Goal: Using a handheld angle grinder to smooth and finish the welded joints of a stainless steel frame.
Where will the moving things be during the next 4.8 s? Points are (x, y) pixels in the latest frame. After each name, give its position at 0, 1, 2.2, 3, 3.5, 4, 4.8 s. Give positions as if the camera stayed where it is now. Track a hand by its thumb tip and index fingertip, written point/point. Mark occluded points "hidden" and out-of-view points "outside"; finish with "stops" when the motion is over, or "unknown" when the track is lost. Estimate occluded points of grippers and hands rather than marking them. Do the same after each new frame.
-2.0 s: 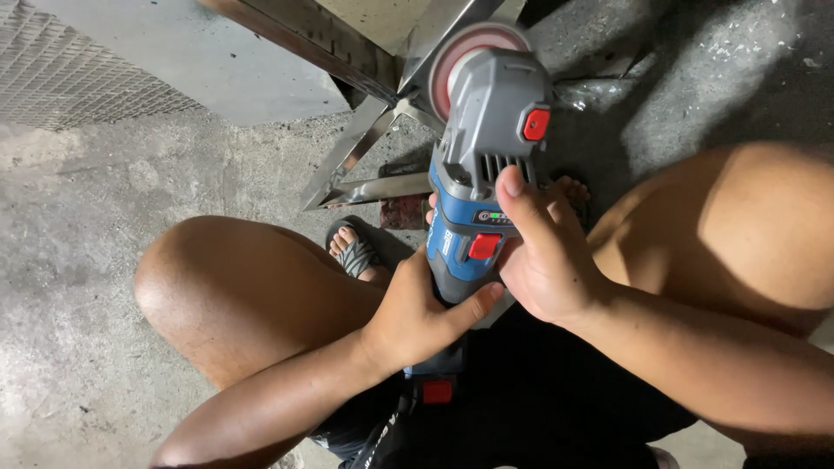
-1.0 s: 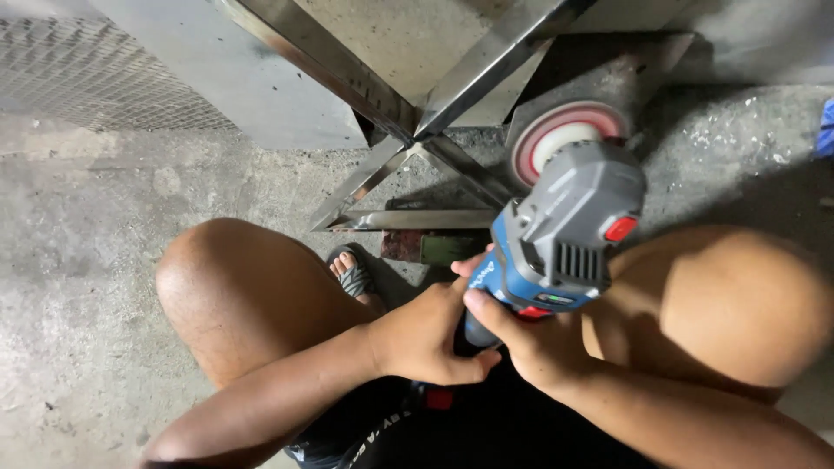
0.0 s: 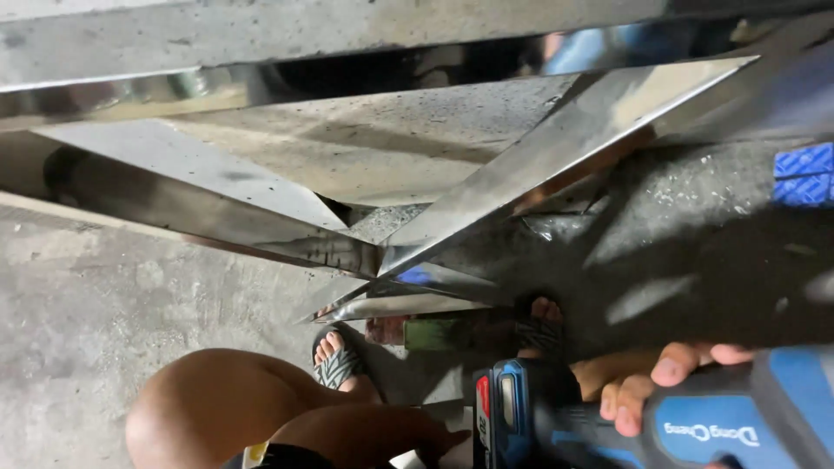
blue and gray cordless angle grinder: (736, 414) (704, 384) (522, 337) (474, 341) (475, 334) (472, 340) (463, 344)
left hand: (454, 383)/(457, 369) (455, 372)/(456, 357) outside/(511, 418) (492, 467)/(494, 387) (490, 464)/(488, 386) (488, 464)/(486, 386) outside/(483, 397)
right hand: (705, 445)/(716, 330) (650, 423)/(655, 311) (486, 374)/(490, 328) (429, 382)/(506, 307) (429, 376)/(508, 305) (424, 379)/(505, 311) (420, 388)/(491, 319)

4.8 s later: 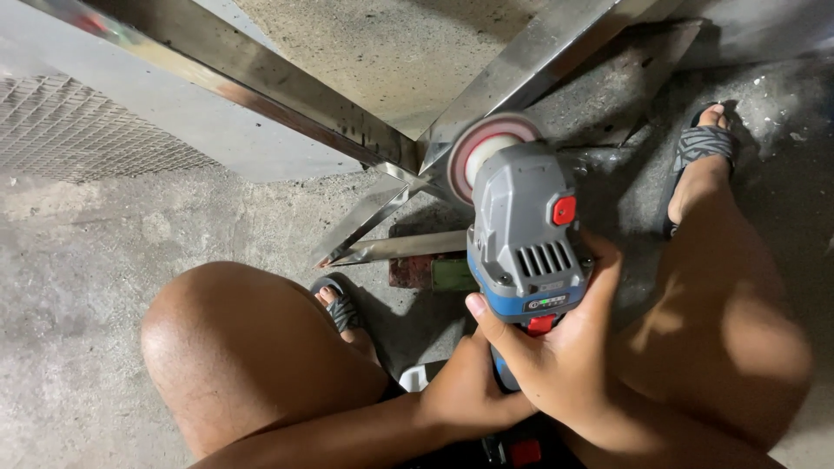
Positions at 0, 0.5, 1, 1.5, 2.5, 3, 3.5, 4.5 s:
left hand: (542, 395)/(538, 325) (544, 386)/(541, 318) (542, 384)/(543, 317) (542, 383)/(540, 321) (542, 375)/(538, 318) (540, 381)/(540, 314) (542, 374)/(539, 305) (541, 386)/(537, 319)
right hand: (481, 309)/(562, 230) (482, 305)/(570, 224) (476, 308)/(556, 226) (485, 300)/(581, 217) (488, 293)/(579, 215) (474, 305)/(555, 226) (481, 303)/(564, 218) (475, 309)/(558, 228)

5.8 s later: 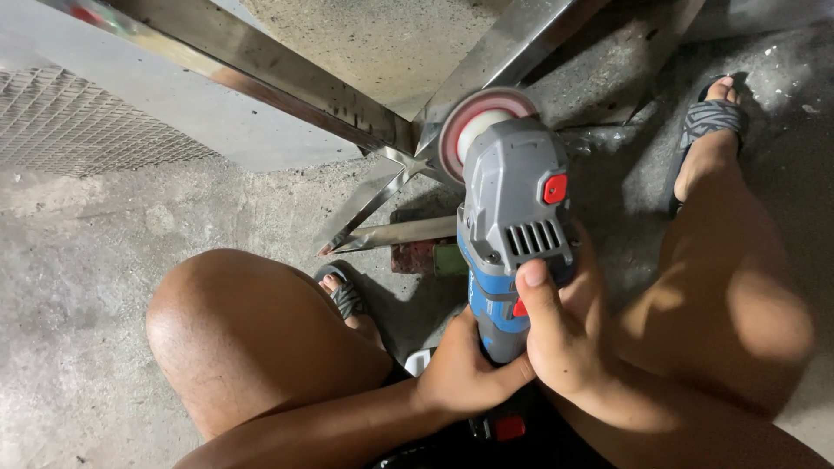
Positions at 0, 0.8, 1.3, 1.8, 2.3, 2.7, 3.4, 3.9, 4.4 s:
blue and gray cordless angle grinder: (511, 248) (533, 240) (511, 249) (529, 238) (519, 241) (517, 241) (519, 242) (498, 251) (503, 247)
right hand: (528, 273)/(525, 209) (558, 264)/(544, 202) (530, 274)/(531, 202) (552, 264)/(545, 201) (542, 266)/(537, 217) (542, 263)/(532, 197) (545, 263)/(530, 201) (518, 272)/(509, 212) (527, 268)/(521, 198)

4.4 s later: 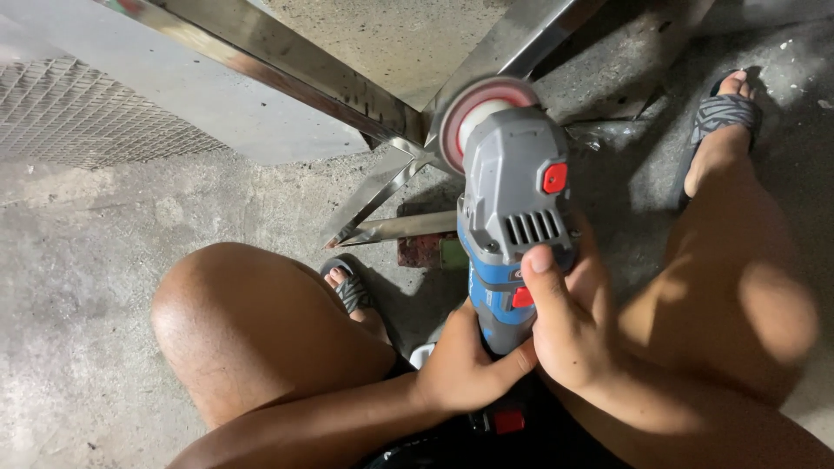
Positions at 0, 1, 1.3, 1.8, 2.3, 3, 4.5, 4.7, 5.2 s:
right hand: (535, 259)/(530, 189) (531, 263)/(530, 198) (517, 260)/(505, 206) (535, 259)/(527, 197) (541, 257)/(529, 199) (532, 256)/(513, 206) (543, 257)/(529, 196) (546, 255)/(534, 193) (545, 252)/(533, 189)

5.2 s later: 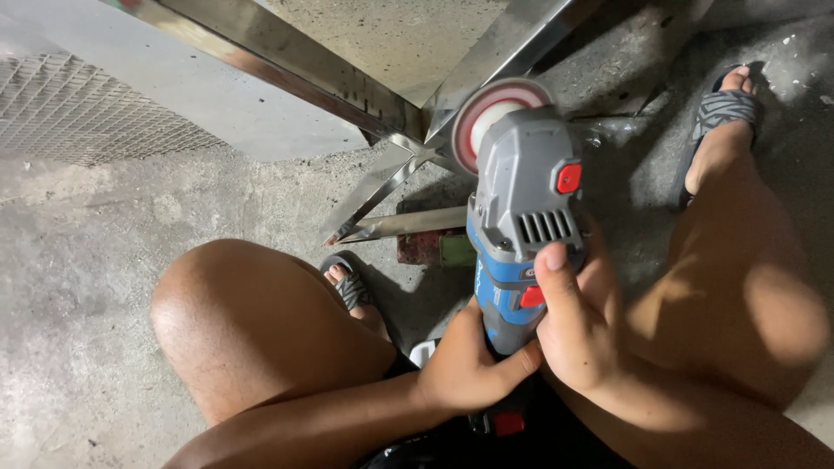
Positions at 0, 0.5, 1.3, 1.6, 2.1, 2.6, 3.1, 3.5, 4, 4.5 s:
blue and gray cordless angle grinder: (521, 237) (512, 241) (518, 238) (526, 233) (511, 247) (520, 260) (522, 258) (515, 243) stops
left hand: (536, 353)/(533, 302) (533, 355)/(533, 310) (537, 355)/(533, 306) (536, 350)/(530, 296) (536, 362)/(530, 312) (539, 367)/(536, 318) (526, 372)/(521, 326) (509, 348)/(512, 325) (504, 337)/(511, 323) (503, 328)/(507, 316)
right hand: (548, 251)/(536, 187) (539, 259)/(524, 202) (547, 255)/(533, 195) (558, 251)/(539, 188) (535, 267)/(517, 209) (550, 278)/(535, 203) (523, 302)/(497, 242) (532, 275)/(488, 249) (513, 274)/(476, 251) (516, 272)/(488, 232)

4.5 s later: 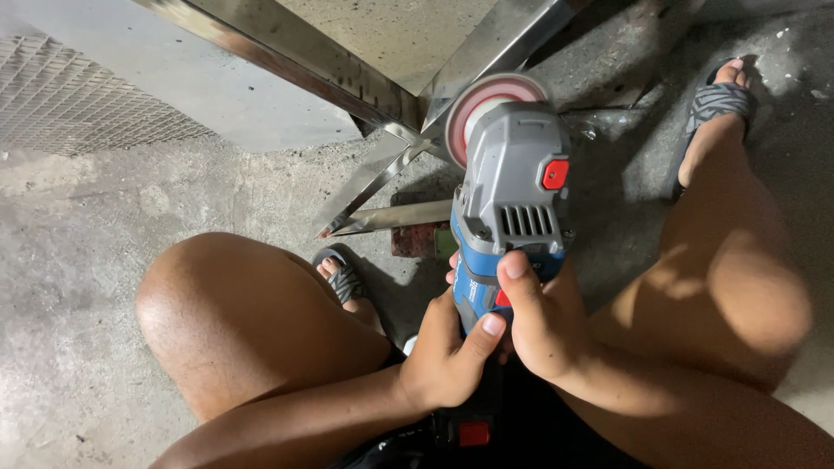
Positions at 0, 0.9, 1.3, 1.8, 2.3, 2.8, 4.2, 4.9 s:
left hand: (496, 321)/(501, 309) (497, 319)/(504, 306) (505, 318)/(505, 308) (500, 321)/(502, 310) (497, 319)/(501, 308) (506, 317)/(508, 301) (514, 340)/(510, 296) (513, 336)/(512, 294)
right hand: (508, 264)/(480, 224) (511, 263)/(476, 232) (530, 260)/(500, 209) (522, 259)/(490, 212) (512, 261)/(484, 220) (533, 257)/(499, 202) (513, 267)/(503, 208) (506, 257)/(499, 203)

